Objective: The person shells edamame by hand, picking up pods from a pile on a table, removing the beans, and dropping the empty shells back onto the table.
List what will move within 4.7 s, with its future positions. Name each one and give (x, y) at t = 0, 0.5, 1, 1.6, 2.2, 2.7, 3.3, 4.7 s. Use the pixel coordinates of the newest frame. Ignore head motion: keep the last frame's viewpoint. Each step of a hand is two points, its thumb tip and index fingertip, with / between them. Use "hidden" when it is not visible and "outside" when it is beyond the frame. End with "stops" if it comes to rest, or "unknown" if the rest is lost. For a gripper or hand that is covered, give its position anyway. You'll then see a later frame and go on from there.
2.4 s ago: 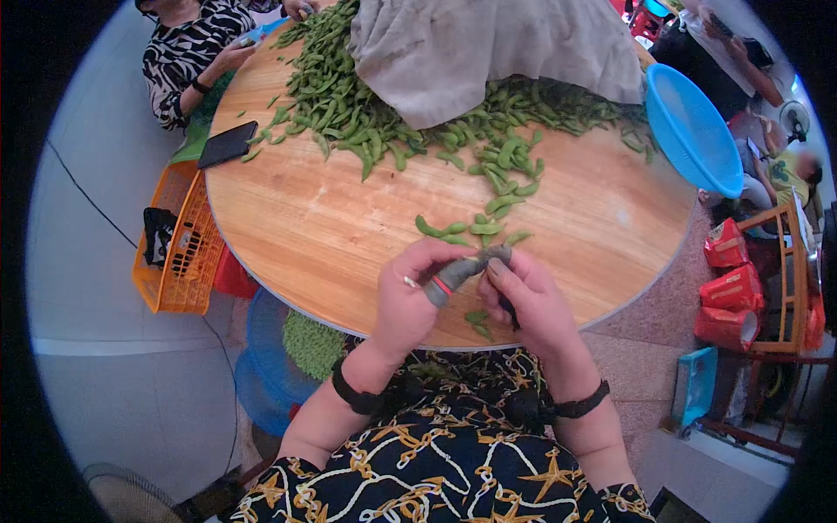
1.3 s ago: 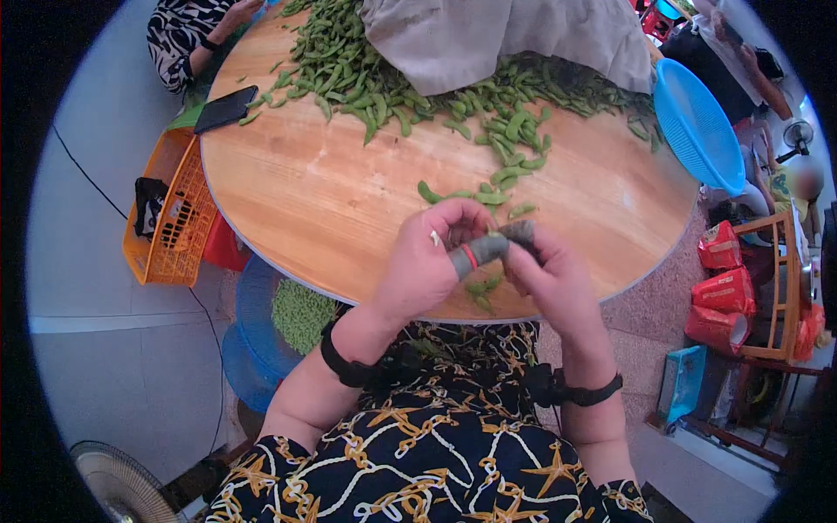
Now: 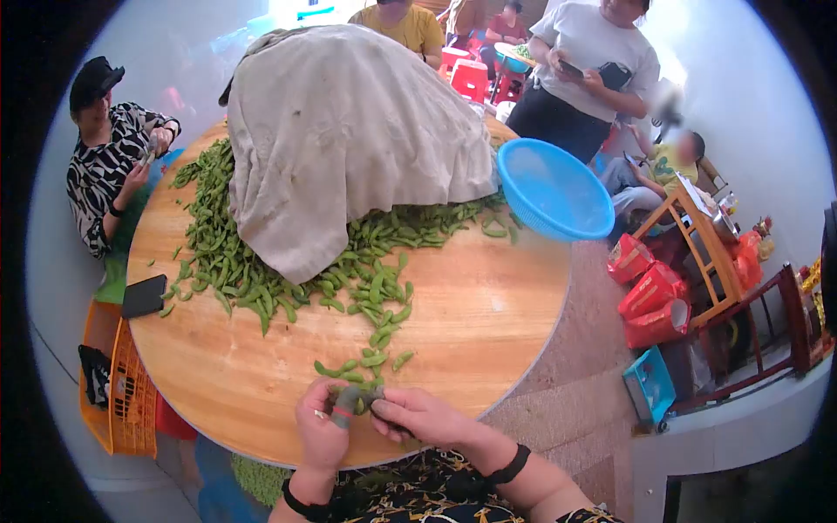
small dark shelling knife: (396, 426) hidden hidden (430, 433) hidden hidden hidden hidden
green edamame pod: hidden hidden hidden (360, 389) (373, 384) (374, 390) (391, 482) hidden
green edamame pod: (402, 361) (402, 361) (402, 361) (402, 361) (402, 361) (402, 361) (402, 361) (375, 413)
left hand: (354, 391)/(353, 391) (348, 396)/(358, 402) (358, 398)/(355, 376) (385, 428)/(396, 403) (360, 400)/(358, 384) (375, 407)/(378, 399) (349, 394)/(356, 382) (369, 419)/(367, 411)
right hand: (375, 404)/(379, 423) (369, 409)/(372, 425) (374, 393)/(369, 388) (402, 404)/(402, 404) (395, 369)/(395, 375) (379, 394)/(381, 401) (398, 465)/(393, 455) (377, 414)/(373, 426)

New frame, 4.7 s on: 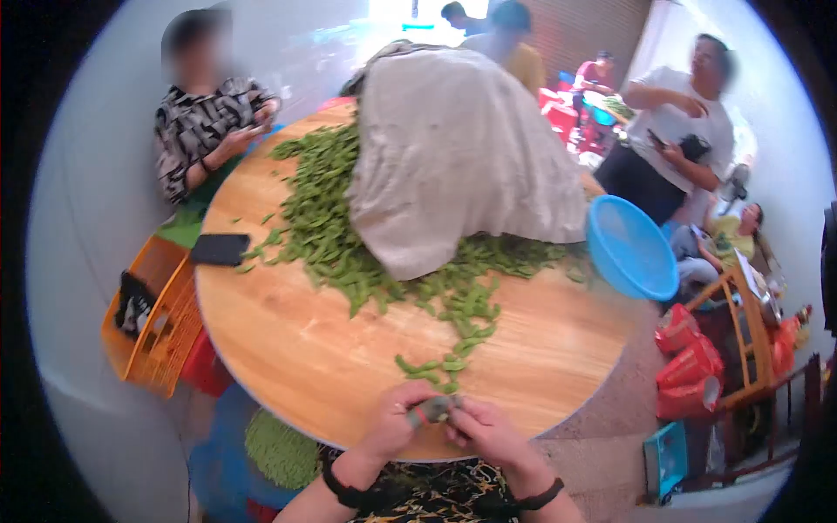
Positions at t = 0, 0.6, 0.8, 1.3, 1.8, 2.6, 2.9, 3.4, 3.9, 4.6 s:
small dark shelling knife: hidden hidden hidden hidden hidden hidden hidden (464, 438) (471, 423) hidden
green edamame pod: hidden hidden hidden hidden (441, 386) (442, 385) (440, 400) (442, 413) (447, 396) hidden
left hand: (446, 414)/(446, 406) (443, 402)/(447, 385) (435, 410)/(440, 383) (462, 424)/(451, 373) (452, 424)/(467, 395) (437, 394)/(442, 373) (432, 395)/(438, 389) (439, 402)/(440, 404) (438, 400)/(444, 388) (453, 406)/(455, 389)
right hand: (452, 412)/(443, 422) (456, 405)/(452, 403) (450, 418)/(447, 415) (458, 405)/(450, 389) (465, 402)/(465, 392) (454, 398)/(453, 399) (444, 406)/(443, 415) (453, 408)/(446, 420) (462, 397)/(453, 404) (473, 405)/(470, 411)

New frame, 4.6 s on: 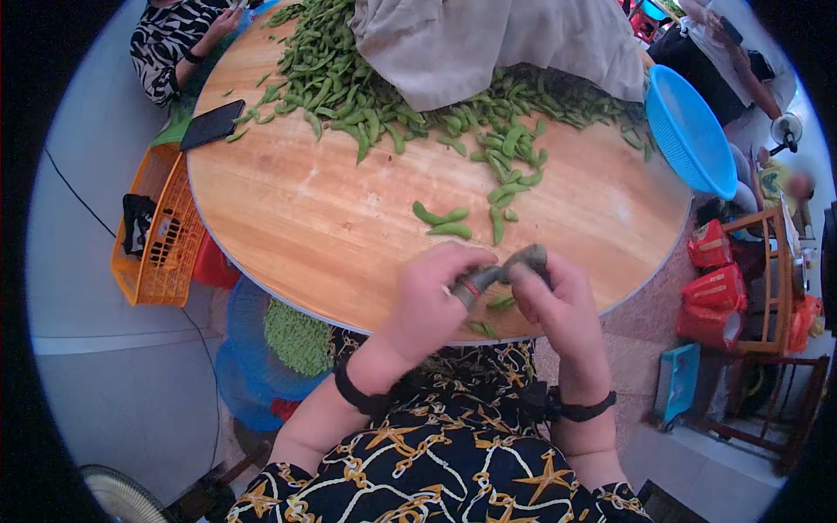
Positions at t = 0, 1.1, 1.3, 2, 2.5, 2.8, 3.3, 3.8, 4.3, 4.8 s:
small dark shelling knife: hidden hidden (508, 321) (516, 300) (522, 286) (525, 278) (517, 286) (508, 295) (499, 305) (512, 316)
green edamame pod: hidden hidden hidden (491, 258) (497, 262) (491, 265) (522, 292) hidden hidden hidden
green edamame pod: hidden hidden hidden hidden hidden (507, 215) (507, 215) (499, 226) (469, 265) (470, 310)
left hand: (487, 275)/(491, 251) (468, 261)/(465, 265) (462, 267)/(470, 267) (487, 273)/(484, 243) (487, 282)/(486, 276) (479, 272)/(486, 263) (480, 276)/(490, 261) (471, 251)/(482, 230) (464, 257)/(461, 252) (484, 287)/(480, 280)
right hand: (515, 275)/(509, 283) (482, 281)/(475, 300) (490, 284)/(479, 300) (509, 256)/(501, 255) (506, 271)/(505, 275) (499, 266)/(502, 265) (538, 261)/(531, 264) (511, 228)/(514, 231) (493, 275)/(482, 296) (494, 275)/(478, 283)

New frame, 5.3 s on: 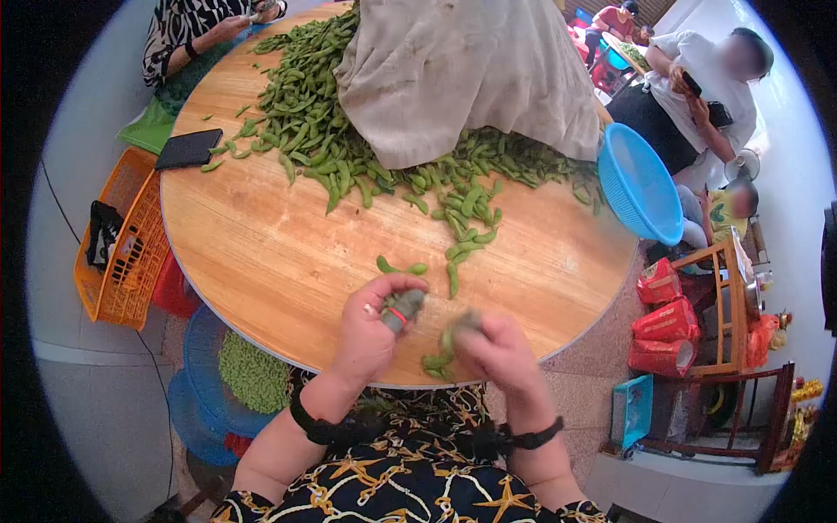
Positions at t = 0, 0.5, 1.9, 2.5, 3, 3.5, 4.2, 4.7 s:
small dark shelling knife: hidden hidden (466, 332) (466, 322) (466, 313) (482, 338) hidden hidden
plump green edamame pod: (413, 283) (413, 283) (413, 283) (413, 283) (413, 283) (443, 310) (426, 316) (416, 288)
long green edamame pod: (452, 280) (450, 282) (435, 307) (444, 362) hidden hidden hidden hidden
left hand: (420, 305)/(422, 293) (423, 294)/(425, 281) (445, 317)/(438, 297) (450, 345)/(470, 314) (366, 271)/(376, 267) (429, 311)/(448, 294) (424, 305)/(427, 303) (419, 298)/(414, 282)
right hand: (450, 340)/(448, 341) (457, 298)/(457, 284) (446, 321)/(439, 330) (466, 320)/(463, 325) (432, 336)/(435, 319) (460, 304)/(450, 307) (441, 322)/(434, 338) (431, 305)/(427, 313)

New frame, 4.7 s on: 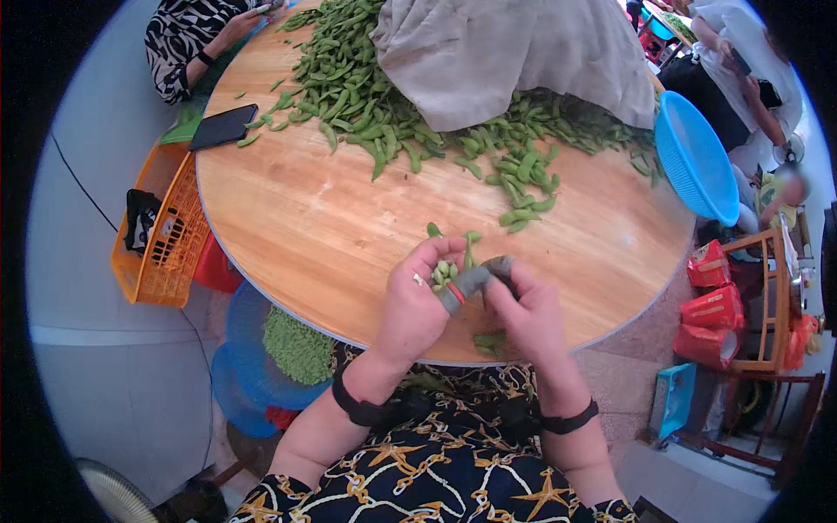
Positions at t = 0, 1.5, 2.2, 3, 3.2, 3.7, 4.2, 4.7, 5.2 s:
small dark shelling knife: hidden (500, 252) (501, 321) (500, 257) (500, 254) (500, 315) (507, 320) (509, 335) hidden
curved green edamame pod: (434, 231) (460, 242) (474, 282) hidden hidden hidden hidden hidden hidden
short green edamame pod: (472, 237) (472, 237) (472, 237) (473, 244) (472, 253) (470, 279) (473, 284) (483, 304) (483, 278)
plump green edamame pod: (469, 259) (460, 357) stops
left hand: (473, 269)/(468, 252) (409, 240)/(428, 229) (466, 282)/(468, 272) (425, 255)/(440, 244) (483, 321)/(503, 308) (458, 275)/(457, 267) (469, 280)/(467, 270) (470, 295)/(477, 288) (469, 273)/(475, 259)
right hand: (486, 278)/(482, 286) (471, 252)/(478, 248) (487, 285)/(478, 299) (483, 251)/(488, 237) (485, 257)/(493, 243) (495, 284)/(483, 304) (499, 292)/(495, 320) (498, 293)/(490, 316) (497, 269)/(488, 280)

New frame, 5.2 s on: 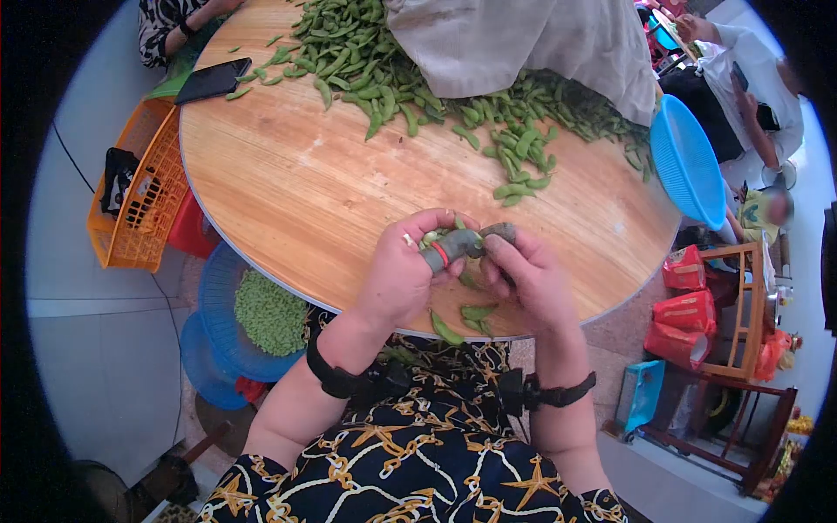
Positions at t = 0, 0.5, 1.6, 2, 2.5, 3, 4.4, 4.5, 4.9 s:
small dark shelling knife: hidden hidden (511, 309) (507, 266) hidden hidden hidden (516, 303) (512, 304)
green edamame pod: (507, 191) (501, 217) (478, 249) (473, 226) hidden hidden hidden hidden hidden
green edamame pod: (511, 200) (513, 206) (515, 207) (515, 207) (515, 207) (515, 207) (463, 254) (466, 241) (464, 244)
left hand: (465, 241)/(472, 227) (477, 266)/(492, 233) (481, 267)/(478, 264) (475, 241)/(476, 234) (481, 251)/(484, 212) (490, 270)/(503, 243) (484, 267)/(492, 255) (488, 253)/(494, 245) (482, 249)/(475, 255)
right hand: (494, 239)/(483, 250) (517, 232)/(532, 231) (498, 268)/(487, 281) (487, 257)/(489, 260) (524, 207)/(512, 218) (517, 241)/(516, 248) (495, 264)/(487, 276) (505, 267)/(494, 286) (498, 265)/(489, 279)

